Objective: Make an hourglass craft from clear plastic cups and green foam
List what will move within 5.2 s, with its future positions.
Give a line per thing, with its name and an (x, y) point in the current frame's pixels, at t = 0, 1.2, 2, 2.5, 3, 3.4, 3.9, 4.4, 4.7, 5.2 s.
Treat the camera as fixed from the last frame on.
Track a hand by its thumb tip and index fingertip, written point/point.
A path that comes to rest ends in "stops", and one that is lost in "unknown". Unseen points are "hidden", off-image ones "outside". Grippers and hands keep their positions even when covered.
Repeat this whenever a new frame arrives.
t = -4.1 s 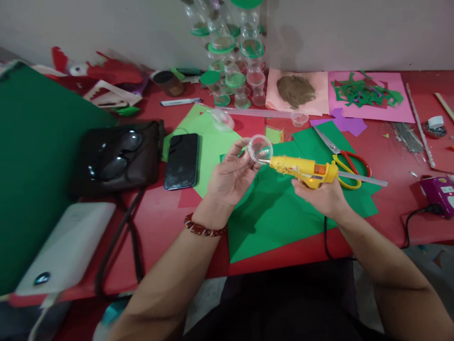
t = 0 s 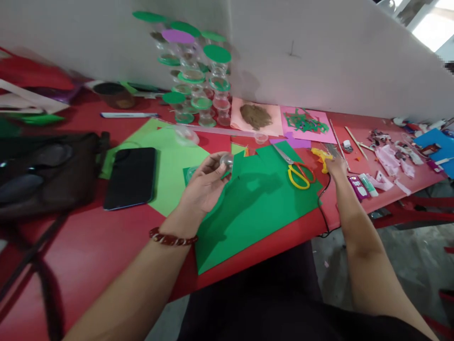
small clear plastic cup: (226, 166) (239, 172) (242, 179) (246, 187) (245, 188) (247, 194) (244, 185) (244, 176) (243, 170) (240, 167)
small green foam square: (228, 169) (239, 167) (241, 172) (244, 177) (243, 177) (246, 183) (243, 176) (244, 171) (242, 167) (238, 165)
left hand: (228, 164)/(225, 157) (231, 170)/(227, 170) (233, 176)/(233, 173) (237, 183)/(242, 182) (240, 180)/(241, 182) (243, 186)/(243, 189) (239, 180)/(240, 178) (237, 175)/(235, 168) (238, 177)/(234, 166) (238, 175)/(229, 167)
right hand: (323, 159)/(326, 155) (249, 169)/(251, 173) (250, 172)/(250, 175) (249, 178)/(249, 181) (245, 178)/(248, 183) (249, 185)/(250, 188) (248, 177)/(255, 181) (251, 169)/(249, 172) (250, 167)/(249, 170) (248, 171)/(248, 171)

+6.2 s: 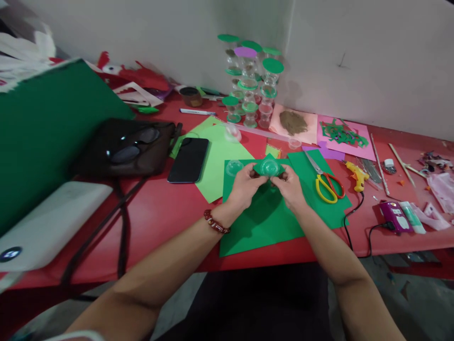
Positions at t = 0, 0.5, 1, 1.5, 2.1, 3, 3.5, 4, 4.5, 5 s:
small clear plastic cup: (269, 169) (271, 165) (270, 168) (264, 178) (268, 182) (264, 179) (265, 176) (267, 176) (266, 175) (267, 179)
small green foam square: (269, 167) (271, 163) (270, 166) (264, 177) (268, 183) (263, 181) (265, 177) (266, 175) (266, 176) (266, 183)
left hand: (269, 178)/(264, 169) (268, 174)/(264, 165) (267, 173)/(259, 168) (261, 185)/(261, 179) (262, 183)/(250, 184) (259, 176)/(254, 175) (260, 180)/(251, 177) (262, 184)/(252, 178) (262, 183)/(259, 175) (263, 183)/(259, 181)
right hand: (270, 178)/(274, 168) (275, 174)/(276, 162) (278, 168)/(281, 168) (273, 176)/(277, 182) (275, 176)/(278, 178) (271, 179)/(272, 180) (271, 179)/(274, 183) (270, 180)/(271, 182) (269, 182)/(271, 183) (275, 177)/(280, 186)

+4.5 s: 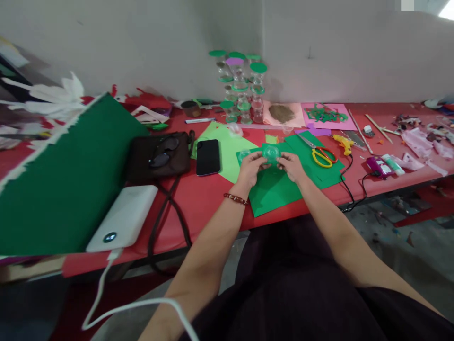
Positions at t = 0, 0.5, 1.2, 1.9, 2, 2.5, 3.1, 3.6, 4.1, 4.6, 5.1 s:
small clear plastic cup: (271, 153) (272, 157) (271, 165) (271, 164) (271, 163) (269, 161) (269, 155) (271, 155) (271, 154) (272, 155) (259, 146)
small green foam square: (271, 154) (272, 160) (271, 168) (270, 166) (270, 165) (269, 163) (269, 156) (271, 155) (270, 154) (271, 154) (259, 148)
left hand: (270, 159)/(266, 155) (270, 160)/(267, 159) (269, 161)/(264, 162) (269, 156)/(265, 162) (268, 155)/(266, 160) (266, 154)/(262, 159) (265, 155)/(262, 156) (267, 159)/(265, 154) (268, 159)/(266, 154) (269, 162)/(264, 157) (259, 155)/(251, 152)
right hand: (275, 158)/(276, 160) (278, 154)/(284, 161) (273, 160)/(277, 164) (273, 153)/(275, 161) (274, 152)/(276, 161) (274, 154)/(275, 160) (274, 154)/(277, 155) (272, 158)/(277, 159) (270, 160)/(276, 161) (269, 162)/(275, 161) (292, 140)/(290, 146)

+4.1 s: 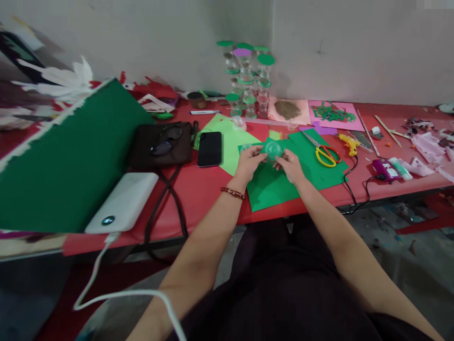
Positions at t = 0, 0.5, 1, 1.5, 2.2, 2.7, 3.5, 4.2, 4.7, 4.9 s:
small clear plastic cup: (273, 150) (274, 151) (261, 141) (260, 140) (272, 151) stops
small green foam square: (272, 150) (273, 150) (261, 143) (260, 140) (272, 152) stops
left hand: (270, 155)/(268, 149) (271, 159)/(266, 152) (261, 150)/(254, 146) (259, 149)/(252, 144) (267, 154)/(266, 147) (267, 155)/(266, 148) (264, 153)/(264, 149) (268, 156)/(269, 151) (268, 155)/(268, 150) (267, 149)/(265, 150)
right hand: (272, 156)/(278, 158) (271, 158)/(277, 158) (296, 138)/(294, 144) (291, 146)/(294, 145) (275, 156)/(278, 157) (277, 154)/(279, 157) (278, 152)/(279, 159) (280, 152)/(285, 163) (280, 152)/(283, 160) (280, 151)/(282, 158)

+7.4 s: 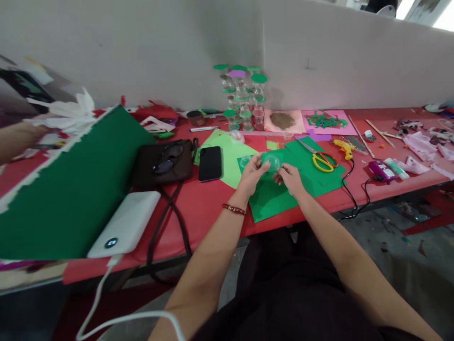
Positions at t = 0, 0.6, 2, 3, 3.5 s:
small clear plastic cup: (273, 162) (274, 167) (263, 159) stops
small green foam square: (272, 162) (273, 168) (262, 160) stops
left hand: (273, 162)/(267, 159) (274, 169)/(274, 162) (260, 156)/(255, 151) (263, 159)/(259, 157) (264, 160)/(260, 157)
right hand: (274, 167)/(279, 173) (278, 164)/(282, 172) (292, 163)/(291, 165) (331, 257)/(309, 252) unknown

